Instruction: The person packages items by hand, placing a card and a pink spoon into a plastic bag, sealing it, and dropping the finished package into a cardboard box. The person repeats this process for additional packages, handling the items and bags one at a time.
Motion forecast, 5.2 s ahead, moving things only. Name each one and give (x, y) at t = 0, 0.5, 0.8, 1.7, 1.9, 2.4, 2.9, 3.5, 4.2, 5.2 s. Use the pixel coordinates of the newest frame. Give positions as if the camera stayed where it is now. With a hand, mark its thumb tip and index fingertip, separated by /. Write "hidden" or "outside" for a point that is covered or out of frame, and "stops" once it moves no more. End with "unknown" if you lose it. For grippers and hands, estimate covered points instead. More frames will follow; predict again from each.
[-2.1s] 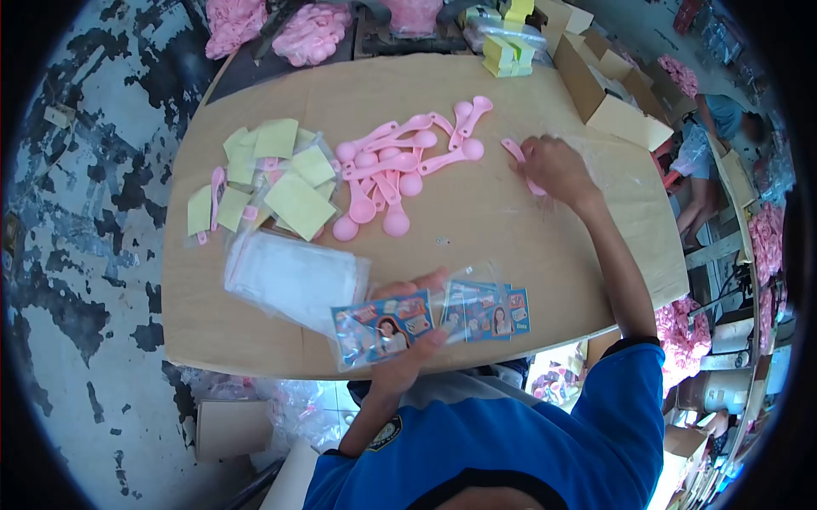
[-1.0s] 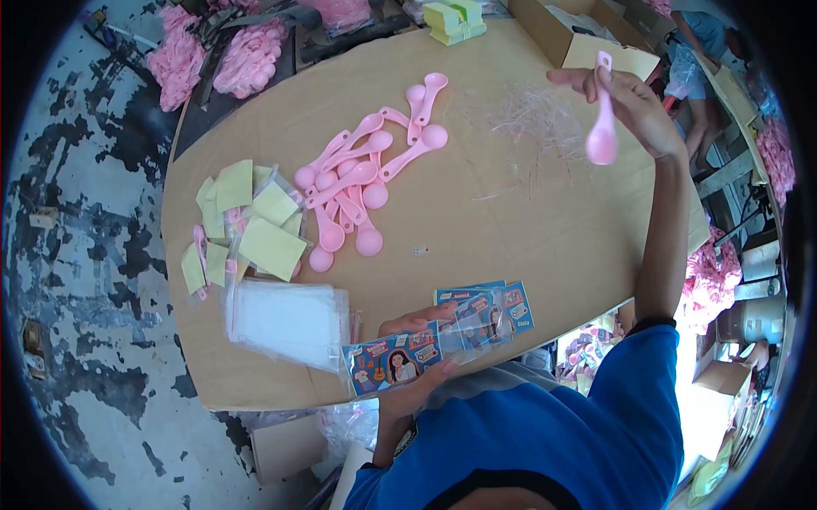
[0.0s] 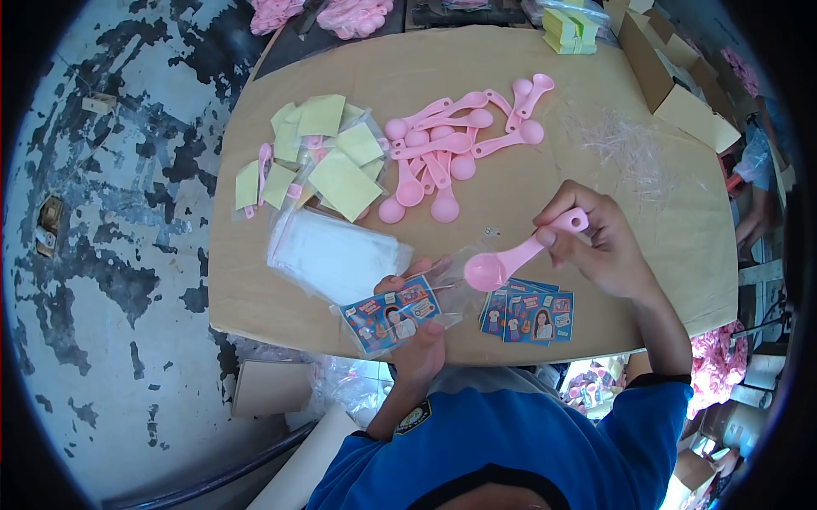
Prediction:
pink plastic spoon: (521, 252) (457, 295) (455, 301) (543, 273) (537, 277) (508, 289) (511, 303) (511, 305) (502, 313) (499, 318)
blue picture card with yellow back: (392, 314) (383, 309) (396, 320) (527, 259) (526, 263) (529, 316) (517, 333) (512, 340) (500, 348) (500, 350)
clear plastic bag: (412, 303) (409, 299) (415, 311) (552, 255) (544, 259) (519, 264) (520, 294) (518, 306) (510, 310) (511, 310)
left hand: (441, 326)/(396, 274) (423, 305)/(397, 267) (454, 332)/(415, 262) (560, 303)/(509, 210) (550, 297)/(508, 213) (543, 333)/(557, 272) (501, 285)/(514, 264) (503, 282)/(494, 224) (499, 292)/(496, 236) (495, 299)/(498, 251)
right hand: (540, 235)/(545, 231) (489, 288)/(485, 260) (486, 300)/(488, 277) (571, 257)/(582, 238) (554, 269)/(567, 250) (566, 242)/(550, 193) (543, 247)/(541, 219) (519, 250)/(525, 232) (529, 246)/(531, 236) (565, 230)/(578, 226)

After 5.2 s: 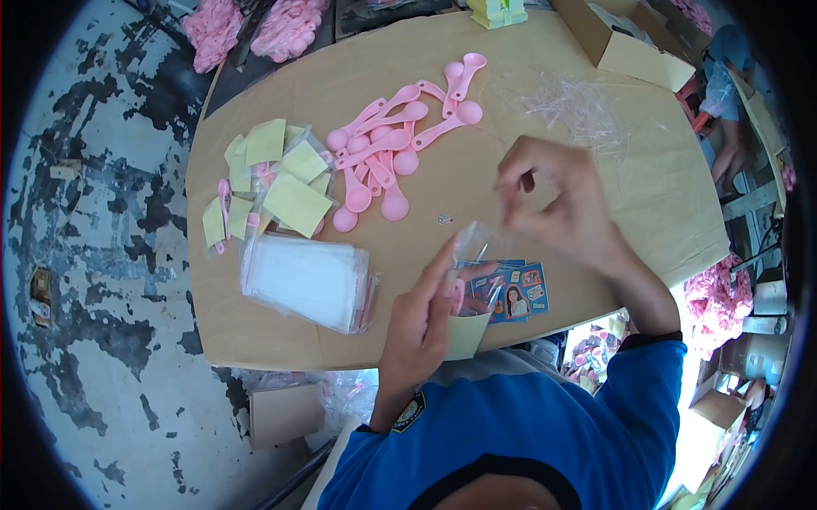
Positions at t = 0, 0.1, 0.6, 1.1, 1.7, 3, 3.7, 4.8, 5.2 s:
pink plastic spoon: (458, 303) (436, 303) (417, 277) (435, 273) (423, 265) (431, 278) (384, 305) (283, 217) (283, 217)
blue picture card with yellow back: (466, 335) (452, 335) (435, 301) (448, 305) (444, 293) (453, 318) (417, 341) (257, 223) (257, 223)
clear plastic bag: (470, 293) (446, 294) (429, 267) (445, 279) (436, 255) (451, 307) (411, 332) (263, 223) (263, 223)
clear plastic bag: hidden hidden hidden hidden hidden hidden hidden (326, 263) (351, 308)
left hand: (450, 286)/(445, 238) (425, 279)/(425, 238) (390, 256)/(401, 225) (408, 254)/(415, 232) (398, 257)/(410, 238) (401, 290)/(426, 291) (388, 342)/(367, 324) (349, 330)/(328, 305) (368, 303)/(392, 281)
right hand: (502, 202)/(514, 195) (578, 197)/(586, 190) (507, 200)/(488, 172) (452, 263)/(437, 249) (453, 250)/(436, 239) (487, 262)/(463, 276) (405, 318)/(407, 302) (325, 221)/(323, 216) (412, 297)/(395, 276)

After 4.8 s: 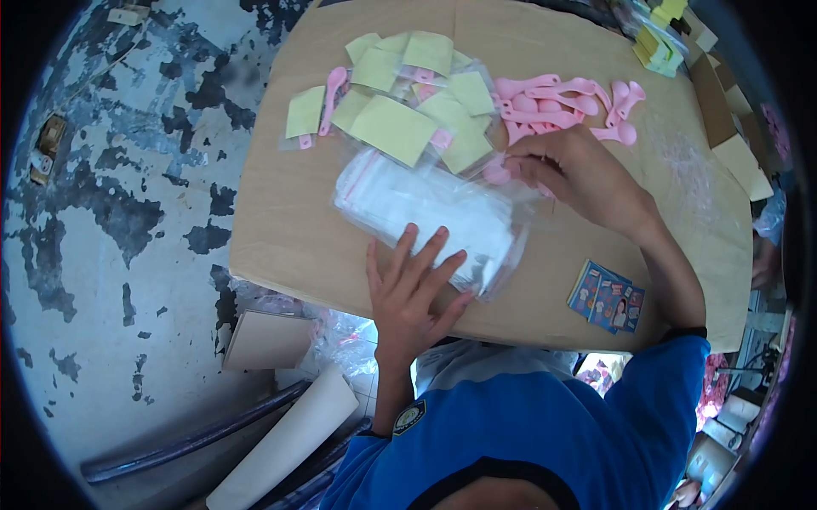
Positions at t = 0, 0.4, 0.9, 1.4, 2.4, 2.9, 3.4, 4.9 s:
pink plastic spoon: (609, 133) (609, 133) (609, 133) (609, 133) (609, 133) (609, 133) (602, 152) (599, 253)
blue picture card with yellow back: (617, 306) (617, 306) (628, 261) (611, 275) (578, 274) (531, 324) (506, 291) (527, 290)
clear plastic bag: (495, 210) (514, 272) (513, 244) (531, 246) (552, 265) (544, 326) (522, 294) (542, 293)
left hand: (469, 291)/(461, 257) (538, 273)/(550, 257) (571, 255)/(559, 223) (585, 264)/(574, 233) (594, 277)/(594, 251) (606, 340)/(606, 273) (564, 305)/(529, 235) (597, 299)/(569, 238)
right hand: (521, 167)/(513, 160) (588, 282)/(581, 256) (637, 261)/(633, 257) (624, 270)/(617, 259) (613, 286)/(602, 276) (583, 311)/(579, 297) (606, 162)/(608, 141) (614, 305)/(639, 250)

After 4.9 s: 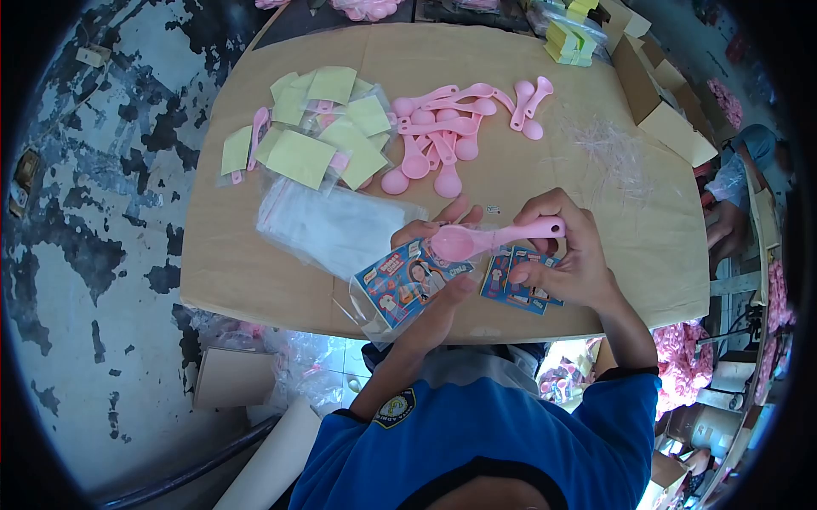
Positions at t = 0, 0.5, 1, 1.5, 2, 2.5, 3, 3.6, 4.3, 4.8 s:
pink plastic spoon: (490, 237) (504, 261) (612, 209) (510, 234) (466, 257) (481, 276) (459, 274) (471, 256) (476, 258) (481, 272)
blue picture card with yellow back: (408, 278) (420, 266) (547, 194) (506, 251) (464, 298) (469, 315) (458, 307) (471, 296) (479, 291) (475, 310)
clear plastic bag: (416, 277) (451, 268) (569, 198) (509, 235) (466, 258) (473, 282) (458, 274) (471, 268) (480, 278) (479, 300)
left hand: (480, 276)/(436, 223) (468, 278)/(439, 217) (450, 308)/(414, 209) (528, 269)/(501, 203) (464, 231)/(469, 204) (478, 248)/(469, 207) (446, 239)/(471, 220) (460, 223)/(477, 207) (466, 251)/(478, 226) (449, 266)/(475, 260)
right hand: (505, 281)/(523, 223) (525, 254)/(531, 239) (629, 210)/(632, 197) (519, 219)/(525, 197) (509, 177)/(507, 162) (509, 225)/(504, 201) (661, 211)/(662, 207) (493, 255)/(482, 233) (517, 239)/(502, 228) (527, 267)/(509, 269)

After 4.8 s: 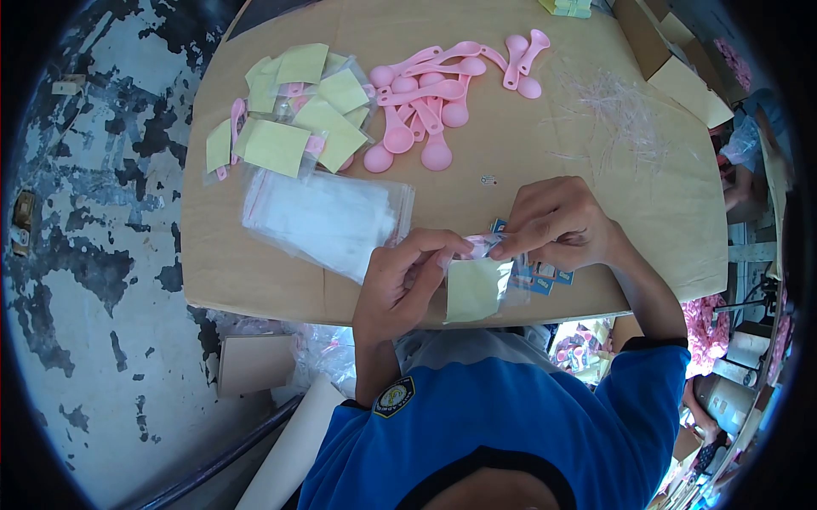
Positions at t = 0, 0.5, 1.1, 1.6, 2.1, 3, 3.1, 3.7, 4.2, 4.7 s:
pink plastic spoon: (477, 251) (474, 251) (423, 242) (286, 71) stops
blue picture card with yellow back: (476, 289) (476, 298) (460, 286) (278, 57) stops
blue picture card with yellow back: (545, 272) (545, 272) (545, 272) (545, 272) (545, 272) (542, 213) (540, 208) (475, 235) (434, 266) (387, 282)
clear plastic bag: (480, 278) (477, 286) (453, 273) (280, 62) stops
clear plastic bag: hidden hidden hidden (315, 223) (374, 199) (377, 230) (373, 230) (384, 233) (427, 266) (417, 270)
left hand: (435, 253)/(463, 245) (430, 257)/(440, 268) (376, 282)/(354, 269) (356, 286)/(347, 263) (373, 283)/(374, 267) (419, 224)/(434, 207) (415, 224)/(429, 205) (445, 239)/(458, 214) (422, 264)/(426, 201) (460, 282)/(433, 227)
right hand: (525, 249)/(501, 255) (524, 251)/(505, 264) (433, 251)/(419, 238) (357, 201)/(359, 178) (397, 158)/(390, 156) (543, 218)/(544, 210) (539, 212)/(536, 204) (505, 250)/(491, 243) (465, 259)/(478, 255) (534, 51)/(547, 51)

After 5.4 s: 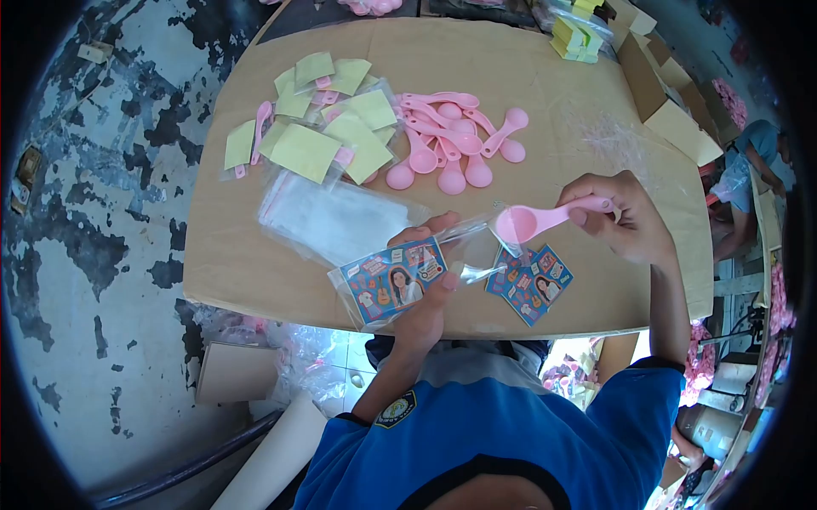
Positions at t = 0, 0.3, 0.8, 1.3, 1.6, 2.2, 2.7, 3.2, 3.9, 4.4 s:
pink plastic spoon: (546, 218) (494, 274) (514, 245) (483, 254) (500, 267) (495, 279) (460, 261) (494, 235) (496, 242) (496, 241)
blue picture card with yellow back: (396, 279) (425, 280) (506, 261) (482, 292) (494, 304) (485, 314) (461, 297) (490, 273) (493, 277) (495, 278)
clear plastic bag: (416, 270) (456, 272) (513, 236) (474, 255) (490, 275) (488, 282) (455, 263) (486, 238) (492, 254) (492, 271)
left hand: (454, 278)/(422, 222) (482, 290)/(454, 217) (513, 276)/(493, 215) (450, 243)/(452, 211) (467, 246)/(457, 200) (466, 268)/(466, 214) (421, 240)/(433, 216) (456, 230)/(466, 210) (472, 245)/(476, 222) (456, 248)/(474, 229)
right hand: (572, 215)/(563, 205) (534, 289)/(532, 256) (546, 218)/(535, 194) (505, 201)/(497, 172) (488, 227)/(486, 202) (493, 225)/(506, 208) (628, 129)/(617, 110) (513, 228)/(505, 218) (512, 236)/(496, 223) (528, 239)/(509, 233)

